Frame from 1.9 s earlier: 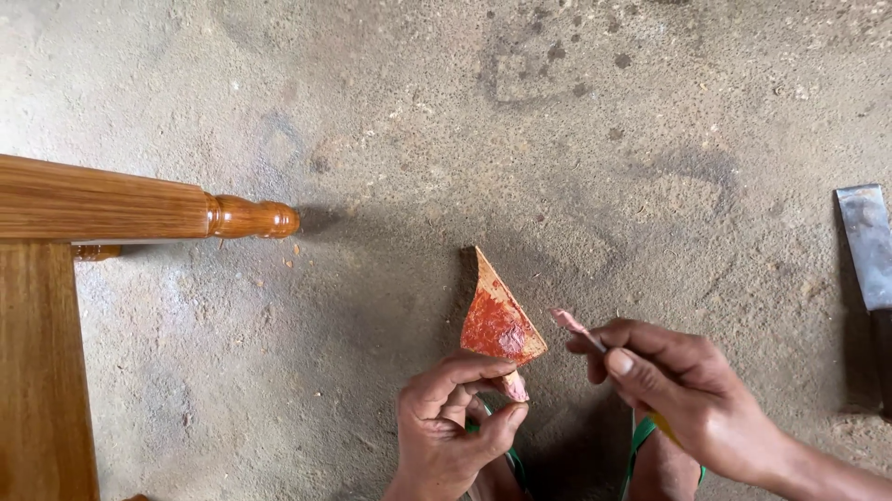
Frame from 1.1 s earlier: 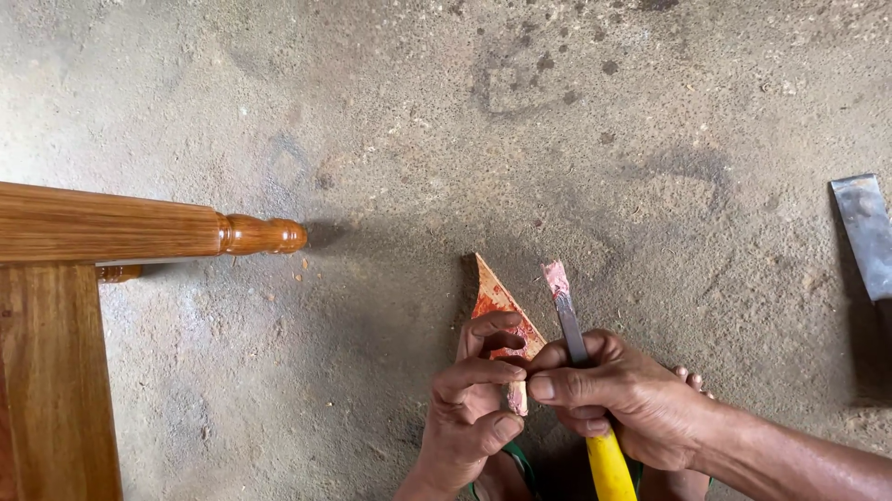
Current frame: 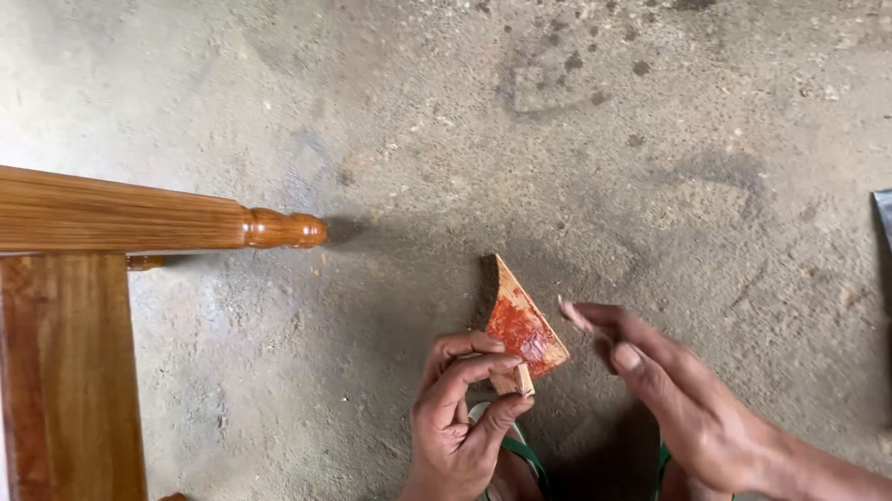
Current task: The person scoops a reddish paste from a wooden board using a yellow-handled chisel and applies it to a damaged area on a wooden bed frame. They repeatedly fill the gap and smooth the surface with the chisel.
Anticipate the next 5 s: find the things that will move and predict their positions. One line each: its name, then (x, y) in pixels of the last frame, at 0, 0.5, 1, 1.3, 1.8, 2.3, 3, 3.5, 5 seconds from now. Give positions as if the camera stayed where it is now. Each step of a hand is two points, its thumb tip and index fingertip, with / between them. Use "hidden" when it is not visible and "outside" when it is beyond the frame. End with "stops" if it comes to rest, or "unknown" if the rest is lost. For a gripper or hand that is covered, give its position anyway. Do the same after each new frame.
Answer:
yellow-handled chisel: (613, 351) (626, 386) (653, 386) (691, 376) (705, 362) (710, 353) (573, 401) (582, 405) (571, 404)
small wooden peg: (524, 379) (521, 391) (517, 387) (514, 385) (533, 399) (524, 391) (520, 388) (517, 385) (513, 394)
left hand: (529, 402)/(513, 365) (523, 404)/(517, 371) (518, 401)/(509, 368) (517, 398)/(508, 365) (534, 404)/(525, 375) (517, 402)/(519, 372) (517, 399)/(518, 371) (509, 401)/(513, 370) (507, 409)/(507, 378)
right hand: (602, 355)/(574, 335) (586, 408)/(581, 386) (604, 410)/(579, 372) (647, 403)/(614, 360) (648, 423)/(601, 372) (656, 405)/(614, 350) (586, 422)/(569, 387) (598, 408)/(575, 396) (587, 422)/(576, 406)

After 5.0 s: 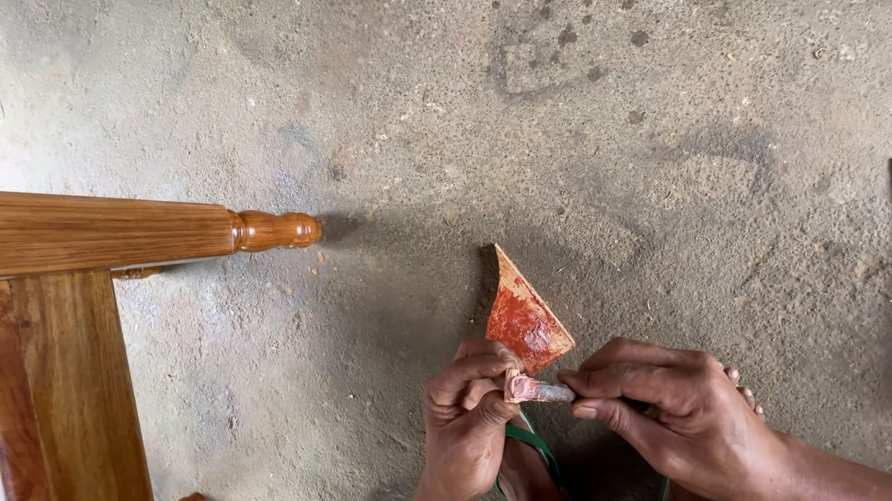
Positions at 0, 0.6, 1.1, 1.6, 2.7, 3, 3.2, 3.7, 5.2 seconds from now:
yellow-handled chisel: (571, 394) (571, 386) (706, 332) (711, 328) (638, 377) (640, 378) (639, 368) (617, 350) (607, 334)
small wooden peg: (511, 385) (508, 388) (521, 388) (517, 388) (517, 373) (515, 373) (505, 371) (523, 366) (517, 374)
left hand: (505, 401)/(505, 369) (504, 408)/(511, 370) (514, 400)/(528, 373) (507, 397)/(520, 370) (511, 393)/(506, 360) (507, 395)/(506, 357) (505, 390)/(502, 357) (514, 388)/(523, 351) (514, 381)/(513, 364)
right hand: (589, 411)/(576, 396) (582, 409)/(571, 393) (663, 415)/(605, 355) (665, 410)/(613, 350) (606, 399)/(580, 370) (605, 400)/(580, 372) (611, 386)/(596, 362) (552, 397)/(544, 351) (566, 392)/(579, 343)

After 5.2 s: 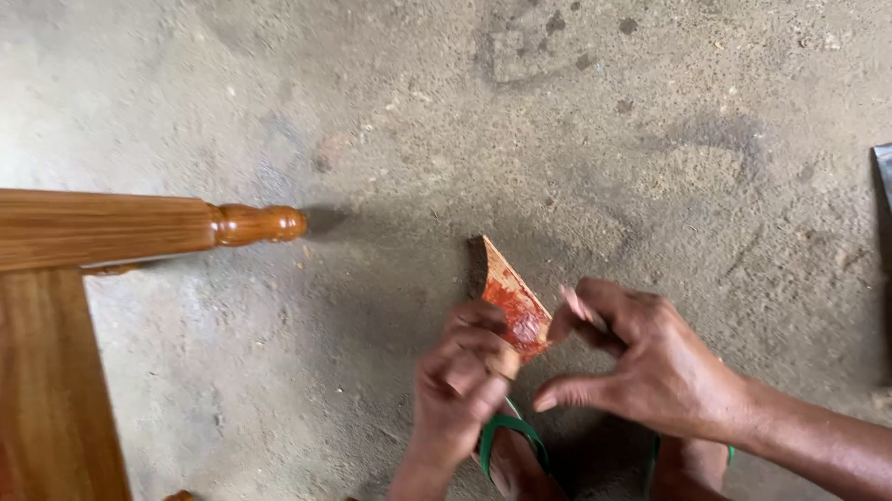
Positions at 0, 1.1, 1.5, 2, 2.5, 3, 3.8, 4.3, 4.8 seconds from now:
yellow-handled chisel: (596, 320) (662, 322) (589, 340) (592, 331) (604, 318) (639, 314) (643, 308) (631, 318) (610, 334)
small wooden peg: (503, 363) (426, 335) (462, 367) (476, 387) (477, 385) (491, 395) (490, 395) (482, 380) (477, 378)
left hand: (501, 371)/(499, 353) (420, 357)/(423, 334) (451, 391)/(458, 353) (462, 407)/(478, 374) (458, 400)/(477, 374) (481, 416)/(493, 381) (477, 413)/(491, 380) (467, 399)/(478, 365) (468, 401)/(475, 366)
right hand: (554, 381)/(568, 330) (580, 328)/(556, 310) (546, 373)/(535, 356) (545, 393)/(527, 372) (553, 386)/(536, 357) (593, 408)/(543, 367) (594, 393)/(551, 351) (573, 398)/(543, 365) (554, 393)/(537, 368)

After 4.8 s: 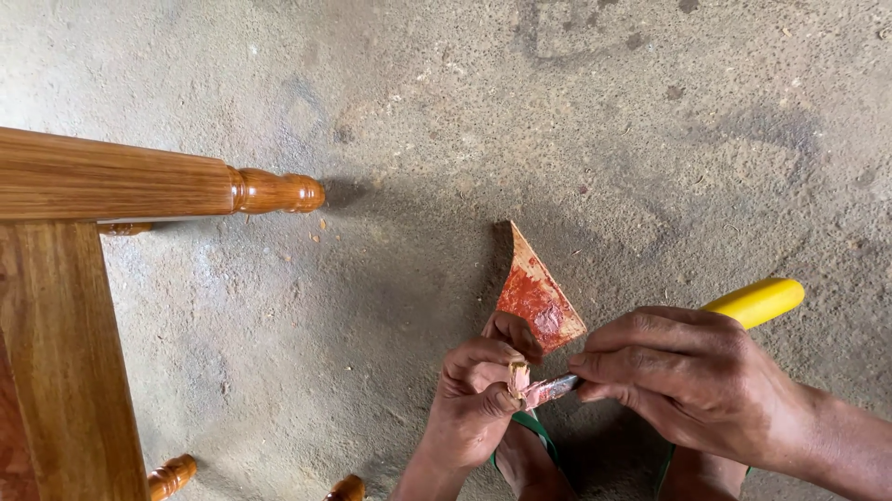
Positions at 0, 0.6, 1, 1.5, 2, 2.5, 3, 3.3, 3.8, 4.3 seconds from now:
yellow-handled chisel: (666, 341) (652, 350) (658, 346) (675, 311) (692, 314) (748, 296) (664, 331) (659, 331) (654, 313) (584, 321)
small wooden peg: (519, 379) (510, 382) (488, 359) (498, 355) (505, 362) (532, 376) (500, 348) (492, 345) (470, 355) (353, 358)
left hand: (509, 402)/(516, 366) (506, 399)/(511, 362) (488, 390)/(495, 349) (486, 378)/(507, 346) (481, 368)/(518, 348) (522, 387)/(520, 367) (504, 356)/(482, 341) (499, 357)/(474, 335) (465, 372)/(466, 346) (334, 368)/(350, 348)
right hand: (600, 399)/(585, 373) (593, 390)/(575, 363) (593, 377)/(589, 349) (593, 377)/(569, 348) (601, 371)/(577, 342) (635, 322)/(630, 295) (597, 340)/(592, 325) (597, 335)/(596, 320) (597, 317)/(593, 303) (536, 307)/(531, 270)

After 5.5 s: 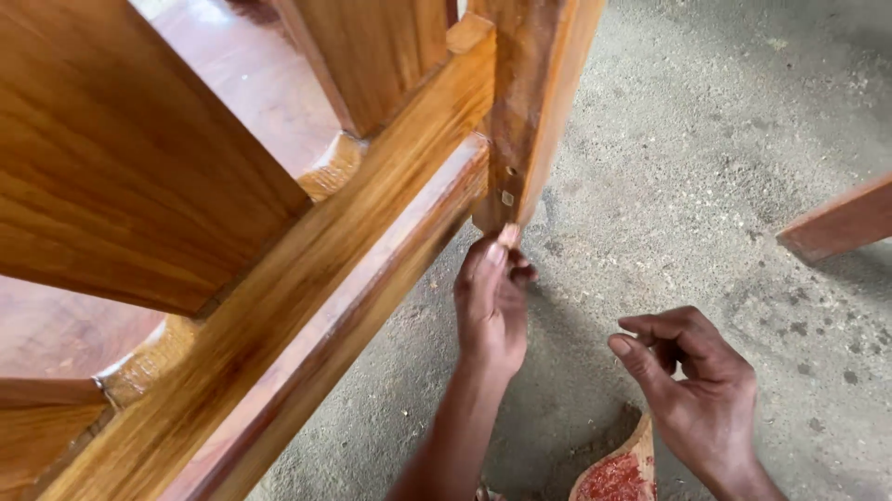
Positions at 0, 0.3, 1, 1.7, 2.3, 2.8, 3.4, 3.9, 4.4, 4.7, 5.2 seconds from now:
triangular wooden board with red paste: (620, 475) (620, 475) (620, 475) (620, 475) (620, 475) (620, 475) (620, 475) (620, 475) (620, 475) (620, 475) (644, 449)
small wooden peg: (509, 235) (493, 205) (506, 175) (514, 172) (514, 171) (519, 170) (524, 165) (521, 161) (535, 155) stops
left hand: (499, 254)/(507, 236) (490, 221)/(507, 203) (488, 194)/(496, 186) (480, 191)/(500, 184) (487, 189)/(499, 179) (492, 192)/(505, 195) (498, 183)/(510, 190) (498, 181)/(506, 189) (488, 283)/(497, 282) (596, 494)/(569, 418) outside/(599, 421)
right hand: (619, 346)/(626, 328) (603, 356)/(610, 337) (615, 352)/(620, 341) (619, 359)/(624, 346) (622, 354)/(626, 343) (632, 356)/(629, 347) (637, 357)/(632, 346) (655, 359)/(648, 349) (693, 477)/(693, 451) outside/(688, 493) outside

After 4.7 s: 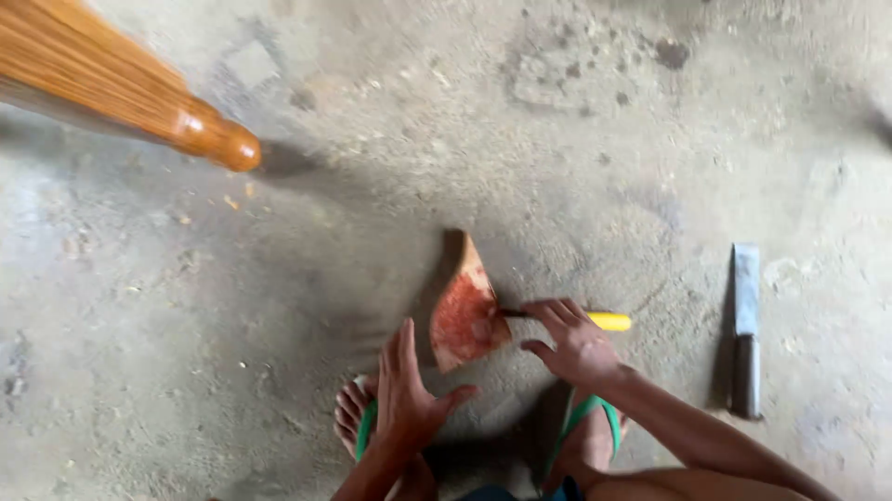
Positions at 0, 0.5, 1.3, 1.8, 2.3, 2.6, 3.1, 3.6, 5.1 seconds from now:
yellow-handled chisel: (569, 317) (569, 339) (589, 396) (597, 366) (446, 290) (281, 288) (250, 274) (250, 268) (201, 290)
triangular wooden board with red paste: (467, 315) (468, 300) (494, 289) (451, 278) (408, 441) stops
left hand: (447, 365)/(394, 315) (468, 353)/(427, 294) (490, 348)/(450, 306) (453, 344)/(446, 331) (350, 374)/(387, 355) (223, 421)/(248, 366) (169, 434)/(204, 366) (167, 430)/(196, 361) outside/(113, 417)
right hand: (522, 343)/(520, 305) (538, 326)/(530, 310) (563, 363)/(549, 339) (554, 345)/(546, 342) (370, 255)/(374, 265) (132, 248)/(142, 260) (30, 239)/(45, 244) (23, 229)/(46, 244) outside/(27, 260)

